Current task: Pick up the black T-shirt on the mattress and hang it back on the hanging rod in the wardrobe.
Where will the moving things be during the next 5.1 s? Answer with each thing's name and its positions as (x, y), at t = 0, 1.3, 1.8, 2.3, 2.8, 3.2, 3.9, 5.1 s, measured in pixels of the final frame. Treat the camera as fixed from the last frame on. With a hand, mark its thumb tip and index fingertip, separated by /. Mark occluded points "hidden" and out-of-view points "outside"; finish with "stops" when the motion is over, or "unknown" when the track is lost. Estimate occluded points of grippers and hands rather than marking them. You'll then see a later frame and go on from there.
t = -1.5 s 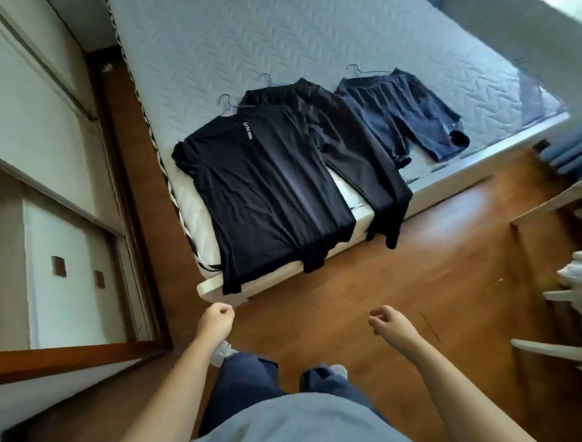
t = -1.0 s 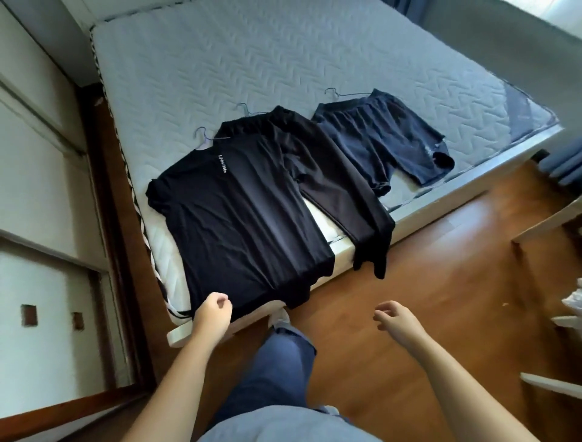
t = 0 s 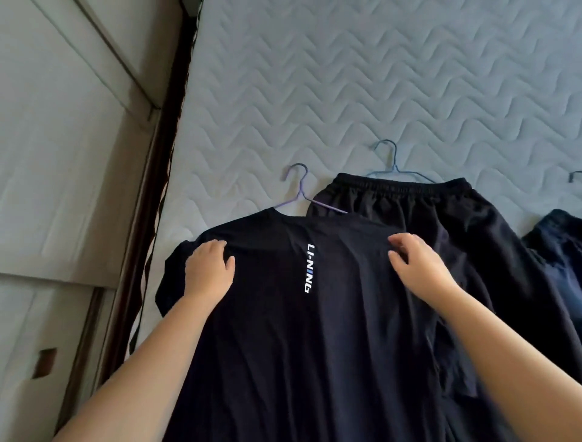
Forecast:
black T-shirt on purple hanger: (305, 333) (298, 437) outside outside hidden hidden hidden hidden
left hand: (230, 254)/(222, 240) (97, 394)/(77, 417) unknown
right hand: (390, 251)/(387, 237) (441, 350)/(442, 349) outside unknown

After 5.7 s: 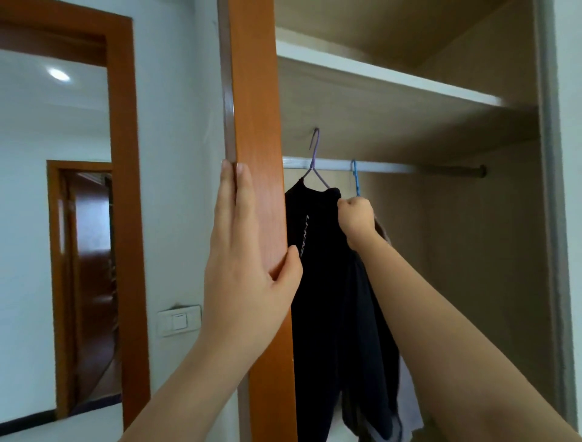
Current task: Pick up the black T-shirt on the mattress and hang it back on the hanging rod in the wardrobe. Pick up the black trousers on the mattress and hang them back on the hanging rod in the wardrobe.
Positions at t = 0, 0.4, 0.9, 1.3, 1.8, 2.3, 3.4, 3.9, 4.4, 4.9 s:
black T-shirt on purple hanger: (335, 310) (338, 319) (328, 343) stops
left hand: (296, 242)/(238, 157) (300, 243)/(247, 156) (303, 239)/(240, 166) outside/(378, 434) outside unknown
right hand: (344, 203)/(345, 212) (351, 224)/(347, 233) (349, 272)/(355, 252) outside unknown

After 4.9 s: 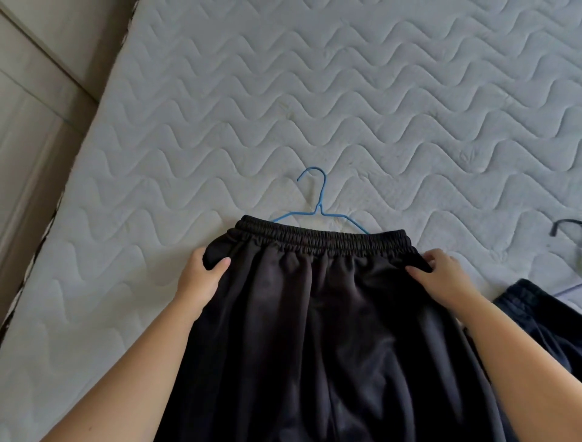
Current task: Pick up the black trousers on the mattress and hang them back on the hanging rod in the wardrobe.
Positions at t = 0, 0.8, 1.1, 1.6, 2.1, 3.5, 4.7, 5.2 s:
black trousers on blue hanger: (323, 346) outside outside outside hidden hidden hidden hidden
left hand: (227, 257)/(216, 251) outside outside unknown
right hand: (403, 268)/(417, 260) (485, 427)/(483, 427) outside unknown

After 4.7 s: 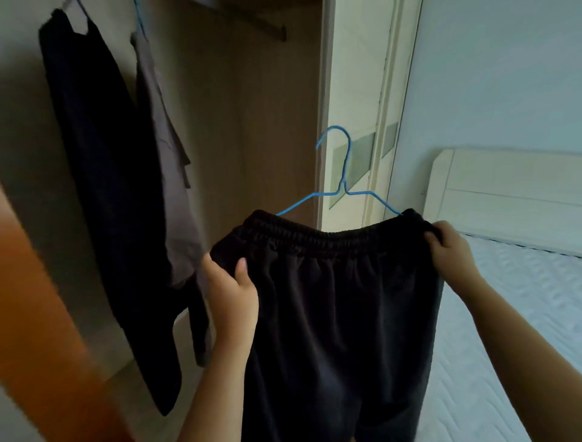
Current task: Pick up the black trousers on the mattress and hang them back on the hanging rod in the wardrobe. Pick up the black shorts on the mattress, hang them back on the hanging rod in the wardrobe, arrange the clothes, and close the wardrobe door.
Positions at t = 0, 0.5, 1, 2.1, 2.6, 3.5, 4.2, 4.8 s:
black trousers on blue hanger: (336, 333) (317, 223) (278, 163) (213, 140) (225, 144) (285, 256) hidden hidden
left hand: (238, 259)/(210, 245) (222, 155)/(207, 149) (196, 74)/(189, 69) (171, 48)/(159, 52) (196, 67)/(191, 60) (359, 300)/(362, 298) (366, 437)/outside outside
right hand: (428, 230)/(425, 233) (380, 138)/(379, 147) (326, 70)/(322, 81) (225, 59)/(225, 64) (243, 79)/(242, 72) (440, 368)/(441, 365) outside unknown

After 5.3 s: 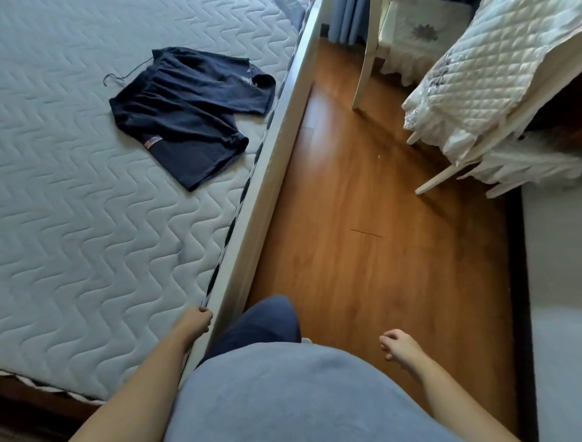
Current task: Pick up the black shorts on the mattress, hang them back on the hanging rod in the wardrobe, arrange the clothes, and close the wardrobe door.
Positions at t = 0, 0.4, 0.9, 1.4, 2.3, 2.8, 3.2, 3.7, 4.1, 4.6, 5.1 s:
dark shorts on purple hanger: (191, 108) (191, 108) (191, 108) (191, 108) (191, 117) (186, 99) (167, 55) outside (124, 6) (278, 223) (285, 336)
left hand: (204, 319)/(207, 322) (217, 223)/(220, 219) (203, 116)/(204, 108) (159, 93)/(158, 94) (117, 111)/(115, 119) (109, 89)/(106, 100) (81, 18)/(68, 20) outside outside (285, 270)/(276, 299) outside
right hand: (381, 338)/(381, 338) (363, 209)/(367, 214) (275, 82)/(275, 87) (216, 41)/(217, 46) (162, 63)/(163, 50) (167, 39)/(157, 28) outside outside outside (167, 103)/(167, 113) (149, 330)/(161, 318)

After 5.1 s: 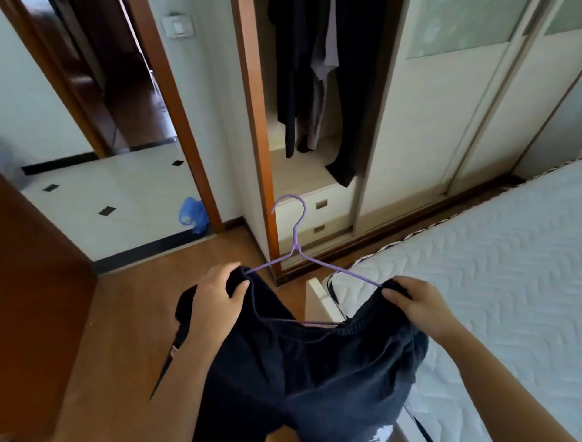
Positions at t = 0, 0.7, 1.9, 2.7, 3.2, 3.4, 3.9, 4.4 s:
dark shorts on purple hanger: (305, 369) (341, 219) (369, 31) outside outside outside outside outside
grey shirt on blue hanger: (320, 64) (320, 64) outside outside outside outside outside outside
left hand: (245, 278)/(239, 261) (274, 198)/(275, 194) outside outside outside outside stops
right hand: (381, 290)/(383, 299) (365, 186)/(361, 193) outside outside outside outside outside outside

